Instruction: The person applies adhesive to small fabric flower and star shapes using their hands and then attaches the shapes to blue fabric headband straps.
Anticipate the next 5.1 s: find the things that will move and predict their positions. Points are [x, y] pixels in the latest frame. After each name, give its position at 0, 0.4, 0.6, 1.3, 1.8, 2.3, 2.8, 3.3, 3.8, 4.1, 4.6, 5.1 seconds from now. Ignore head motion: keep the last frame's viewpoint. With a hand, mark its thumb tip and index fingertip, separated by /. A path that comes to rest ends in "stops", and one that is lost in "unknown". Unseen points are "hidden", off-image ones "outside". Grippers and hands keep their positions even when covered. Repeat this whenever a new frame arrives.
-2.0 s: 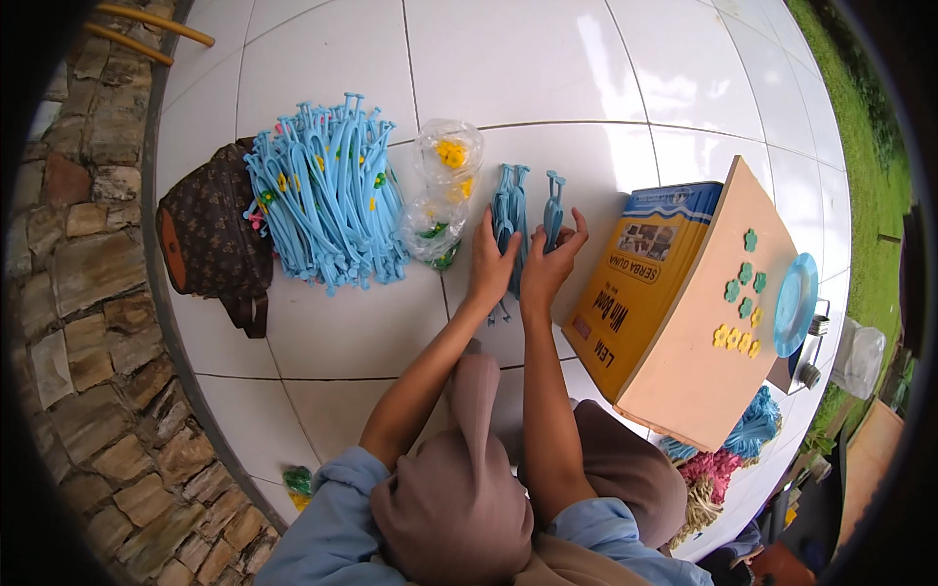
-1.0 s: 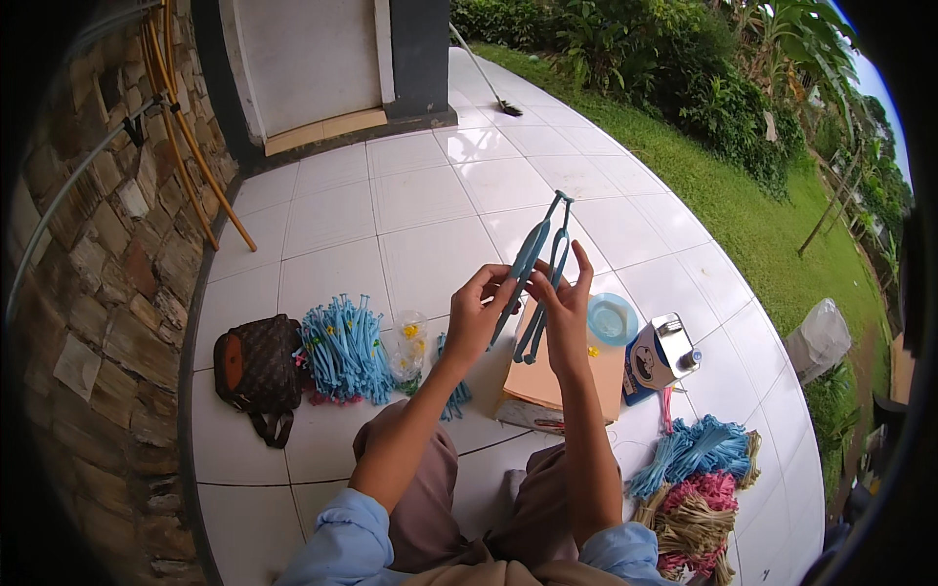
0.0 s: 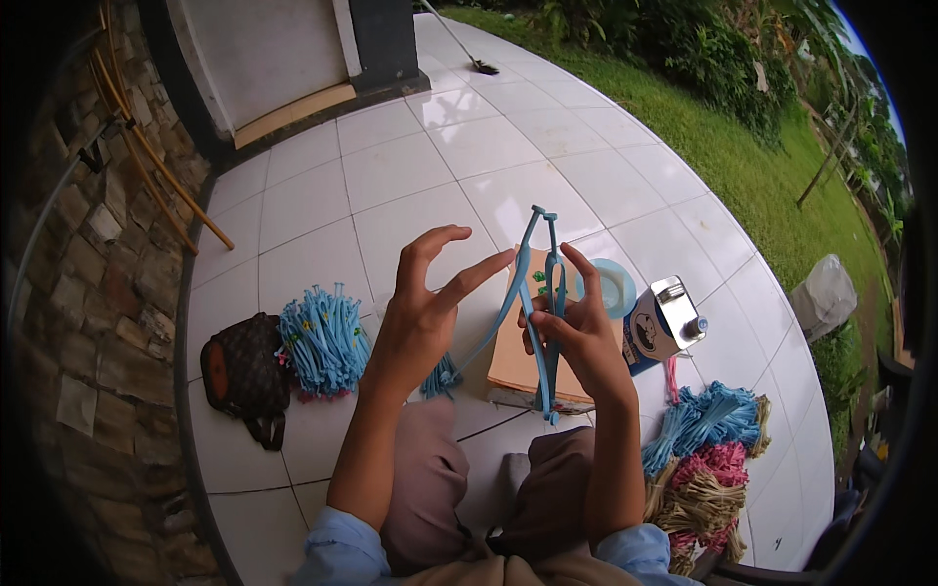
pair of light blue straps: [536, 293] [512, 295] [489, 260] [530, 314] [523, 325] [511, 333] [507, 330] [418, 296] [481, 325] [479, 315] [490, 328] [486, 332]
left hand: [446, 290]/[499, 261] [499, 283]/[508, 274] [518, 264]/[506, 258] [532, 314]/[519, 305] [536, 323]/[506, 315] [528, 331]/[501, 322] [516, 327]/[488, 329] [438, 294]/[409, 308] [489, 333]/[465, 332] [490, 322]/[467, 328] [499, 330]/[484, 338] [504, 334]/[482, 337]
right hand: [532, 314]/[560, 251] [533, 332]/[545, 254] [536, 330]/[544, 263] [589, 283]/[599, 235] [560, 307]/[602, 238] [597, 288]/[606, 244] [651, 300]/[647, 259] [619, 320]/[622, 296] [568, 319]/[579, 292] [610, 321]/[626, 300] [557, 345]/[559, 313] [539, 345]/[544, 306]

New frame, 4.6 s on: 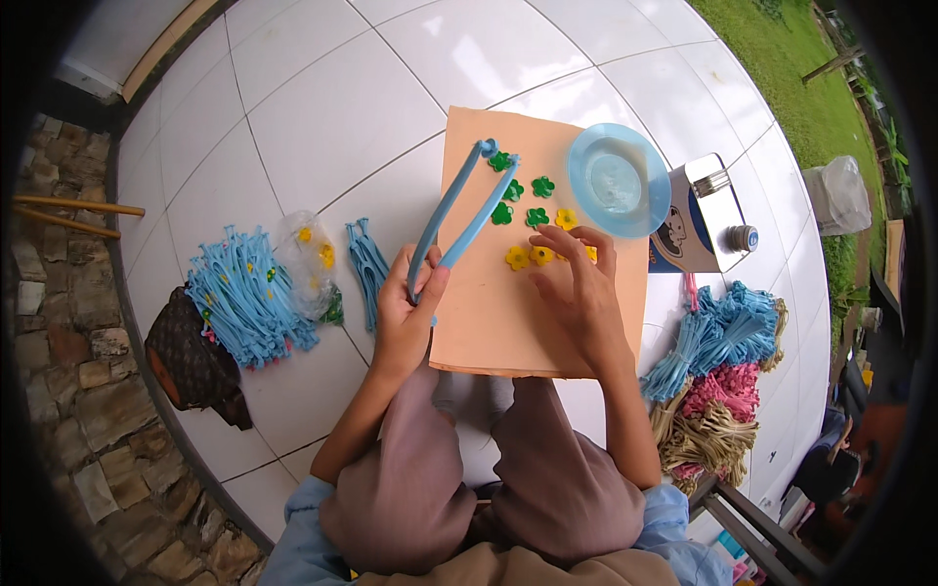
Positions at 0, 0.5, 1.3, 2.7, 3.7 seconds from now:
pair of light blue straps: [428, 271] [423, 278] [410, 287] [410, 297] [417, 298]
yellow flower: [516, 258] [507, 271] [470, 290] [461, 255] [458, 252]
right hand: [547, 277]/[548, 228] [516, 287]/[519, 228] [488, 302]/[480, 282] [472, 265]/[518, 230] [451, 254]/[511, 208]

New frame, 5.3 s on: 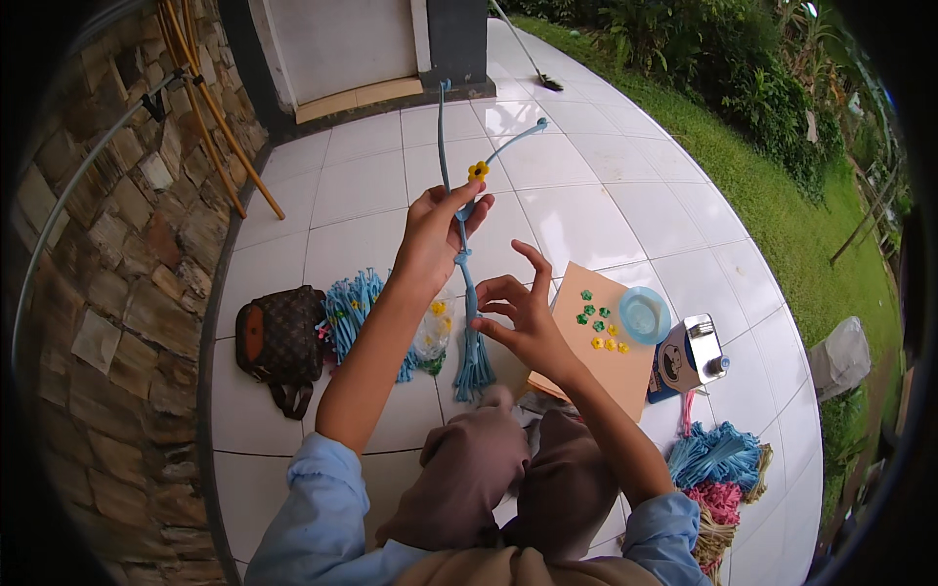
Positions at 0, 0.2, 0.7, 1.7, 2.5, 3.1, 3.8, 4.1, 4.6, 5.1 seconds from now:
pair of light blue straps: [463, 242] [494, 266] [564, 330] [505, 298] [557, 316] [534, 304] [539, 315] [537, 314] [535, 311] [557, 313]
yellow flower: [478, 171] [488, 219] [500, 264] [521, 351] hidden hidden hidden hidden hidden hidden
green flower: [582, 318] [582, 318] [582, 318] [582, 318] [582, 318] [582, 318] [569, 324] [563, 328] [561, 326] [567, 320]
left hand: [473, 182]/[469, 187] [462, 217]/[457, 214] [524, 318]/[520, 300] [489, 266]/[501, 285] [539, 313]/[529, 337] [525, 310]/[528, 326] [554, 326]/[535, 329] [556, 329]/[533, 327] [554, 328]/[534, 322] [548, 318]/[551, 332]
right hand: [476, 319]/[513, 245] [493, 301]/[533, 236] [563, 323]/[612, 265] [604, 348]/[648, 310] [623, 317]/[653, 284] [591, 335]/[609, 299] [573, 340]/[590, 298] [566, 342]/[581, 300] [567, 340]/[573, 315] [575, 320]/[591, 315]

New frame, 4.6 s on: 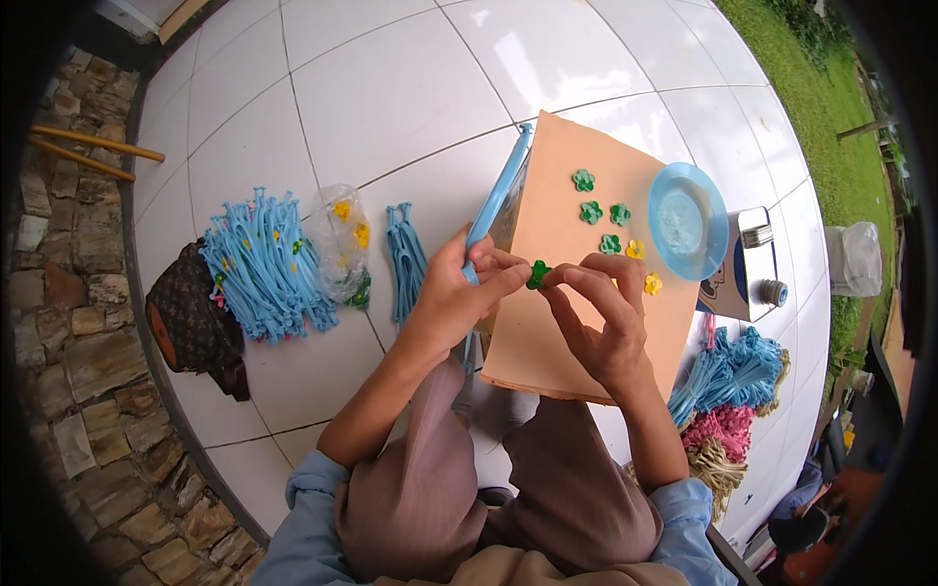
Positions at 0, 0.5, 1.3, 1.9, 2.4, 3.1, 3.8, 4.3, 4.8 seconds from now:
pair of light blue straps: [479, 237] [526, 249] [543, 243] [553, 247] [531, 252] [78, 423] [240, 288] [247, 276] [247, 276]
yellow flower: hidden hidden hidden hidden hidden hidden [238, 278] [220, 268] [220, 268]
green flower: [536, 274] [549, 262] [537, 256] [539, 257] [424, 294] [91, 402] [220, 280] stops
left hand: [523, 267]/[480, 260] [507, 262]/[516, 288] [518, 273]/[516, 290] [515, 272]/[534, 266] [490, 289]/[488, 291] unknown
right hand: [551, 291]/[563, 264] [567, 269]/[597, 232] [547, 260]/[597, 236] [526, 257]/[600, 206] [500, 259]/[589, 192] unknown

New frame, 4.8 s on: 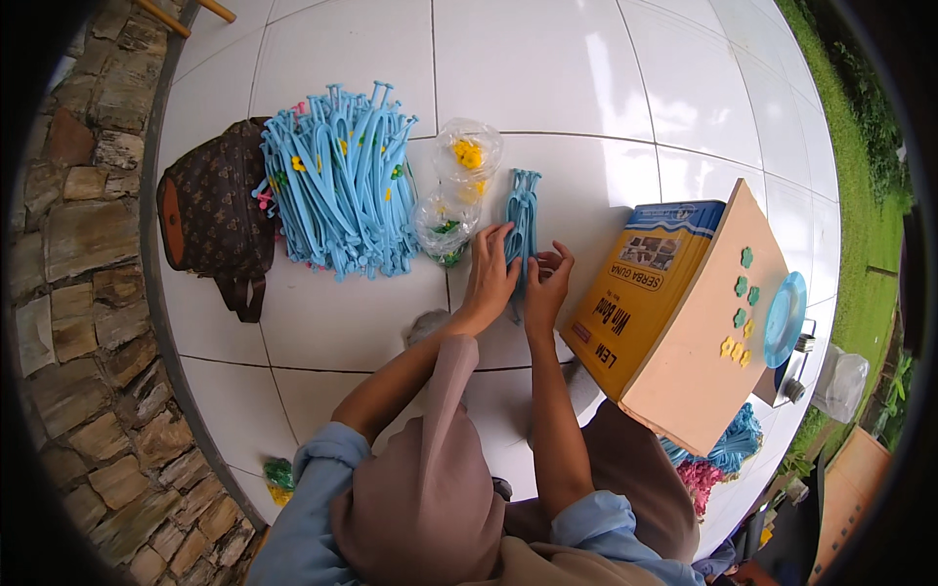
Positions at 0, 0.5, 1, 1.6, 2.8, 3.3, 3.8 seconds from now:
pair of light blue straps: [520, 234] [546, 218] hidden outside [784, 510] [757, 567] [749, 432]
left hand: [514, 256]/[511, 222] [519, 227]/[529, 222] unknown
right hand: [534, 258]/[552, 242] [563, 222]/[603, 201] unknown

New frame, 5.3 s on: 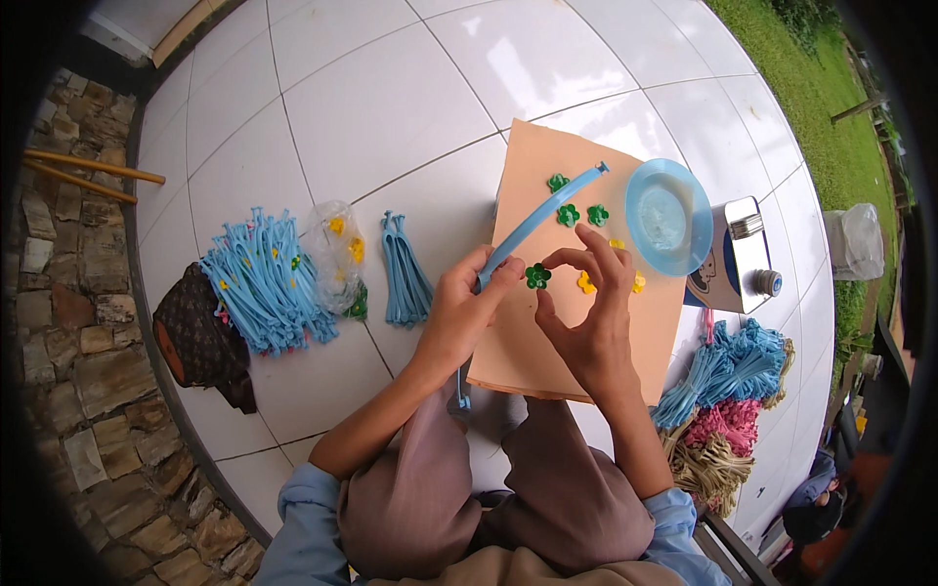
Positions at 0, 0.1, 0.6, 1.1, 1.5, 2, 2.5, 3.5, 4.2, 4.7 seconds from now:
pair of light blue straps: [494, 264] [492, 263] [489, 262] [500, 257] [507, 258] [509, 261] [502, 258] [171, 292] [300, 399] [358, 382]
green flower: [538, 275] [535, 277] [523, 279] [551, 253] [530, 248] [528, 248] [518, 247] [175, 0] [284, 447] hidden
left hand: [517, 260]/[517, 277] [517, 263]/[515, 276] [512, 264]/[510, 279] [497, 261]/[503, 291] [501, 265]/[507, 293] [505, 272]/[508, 294] [498, 263]/[506, 288] [111, 286]/[155, 211] [286, 384]/[263, 358] [351, 379]/[317, 366]
right hand: [550, 296]/[582, 227] [547, 298]/[578, 230] [535, 299]/[533, 264] [558, 260]/[587, 227] [540, 259]/[571, 237] [537, 258]/[572, 236] [529, 246]/[585, 209] [519, 125]/[526, 18] [323, 437]/[311, 281] [463, 410]/[519, 276]

